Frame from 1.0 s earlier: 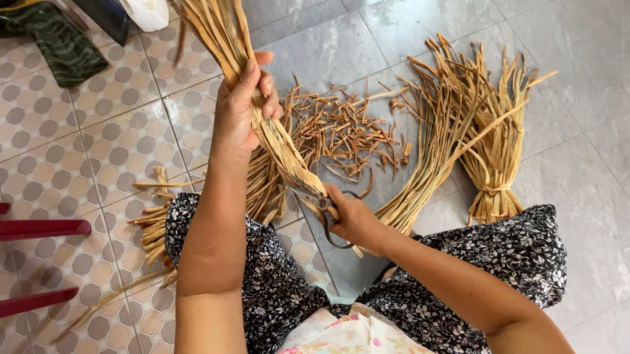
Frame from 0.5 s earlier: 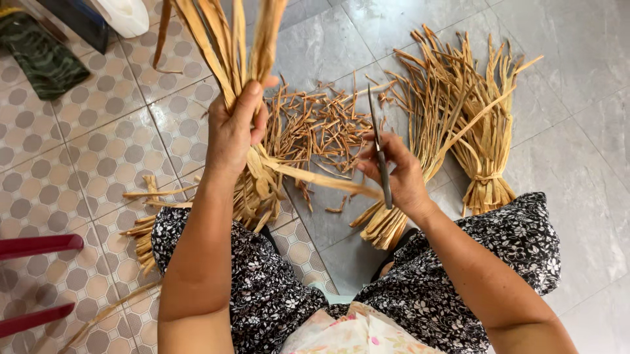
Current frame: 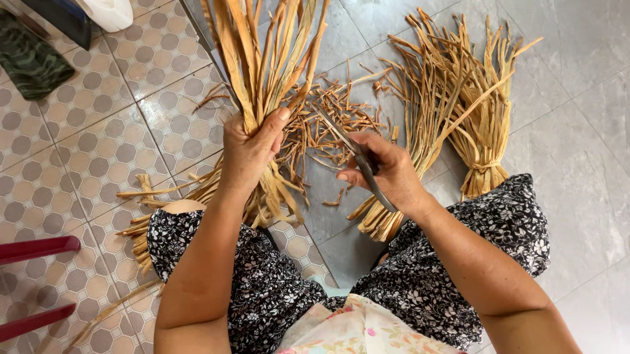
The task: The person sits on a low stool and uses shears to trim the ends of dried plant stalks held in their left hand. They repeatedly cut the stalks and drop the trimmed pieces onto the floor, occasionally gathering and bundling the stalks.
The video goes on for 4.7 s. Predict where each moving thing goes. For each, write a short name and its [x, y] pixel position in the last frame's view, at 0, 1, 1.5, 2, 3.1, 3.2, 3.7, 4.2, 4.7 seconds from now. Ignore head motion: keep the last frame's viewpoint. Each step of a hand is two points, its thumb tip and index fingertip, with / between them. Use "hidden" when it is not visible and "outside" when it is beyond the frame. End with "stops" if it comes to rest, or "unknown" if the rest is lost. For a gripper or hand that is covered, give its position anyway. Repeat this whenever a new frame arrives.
bunch of dried plant stalks: [258, 116] [269, 120] [270, 119] [269, 119] [239, 120] [240, 122] [255, 128] [267, 138] [272, 127]
dark metal shears: [358, 155] [358, 149] [354, 152] [355, 152] [383, 135] [382, 133] [396, 129] [414, 114] [378, 150]
left hand: [284, 111]/[287, 123] [287, 118]/[290, 141] [285, 115]/[295, 131] [286, 115]/[291, 134] [250, 119]/[269, 117] [250, 123]/[268, 123] [267, 137]/[277, 143] [276, 149]/[281, 162] [284, 134]/[292, 145]
right hand: [342, 179]/[345, 142] [339, 170]/[350, 133] [337, 173]/[346, 139] [338, 172]/[348, 137] [372, 148]/[363, 138] [376, 146]/[364, 133] [382, 141]/[376, 129] [401, 124]/[396, 114] [357, 176]/[371, 134]

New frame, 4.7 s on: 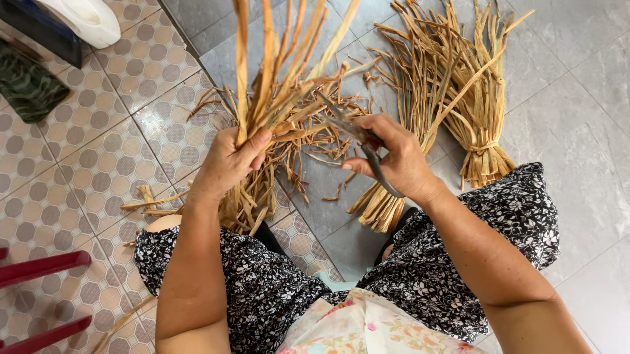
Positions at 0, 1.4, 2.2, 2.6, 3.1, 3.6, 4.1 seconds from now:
left hand: [267, 134]/[278, 143] [258, 132]/[266, 140] [265, 133]/[271, 142] [263, 131]/[269, 143] [253, 126]/[261, 148] [261, 127]/[267, 141] [267, 132]/[272, 143]
right hand: [345, 168]/[355, 125] [338, 169]/[347, 134] [336, 165]/[347, 133] [338, 162]/[352, 125] [338, 164]/[348, 136] [338, 163]/[351, 123] [337, 162]/[348, 129]

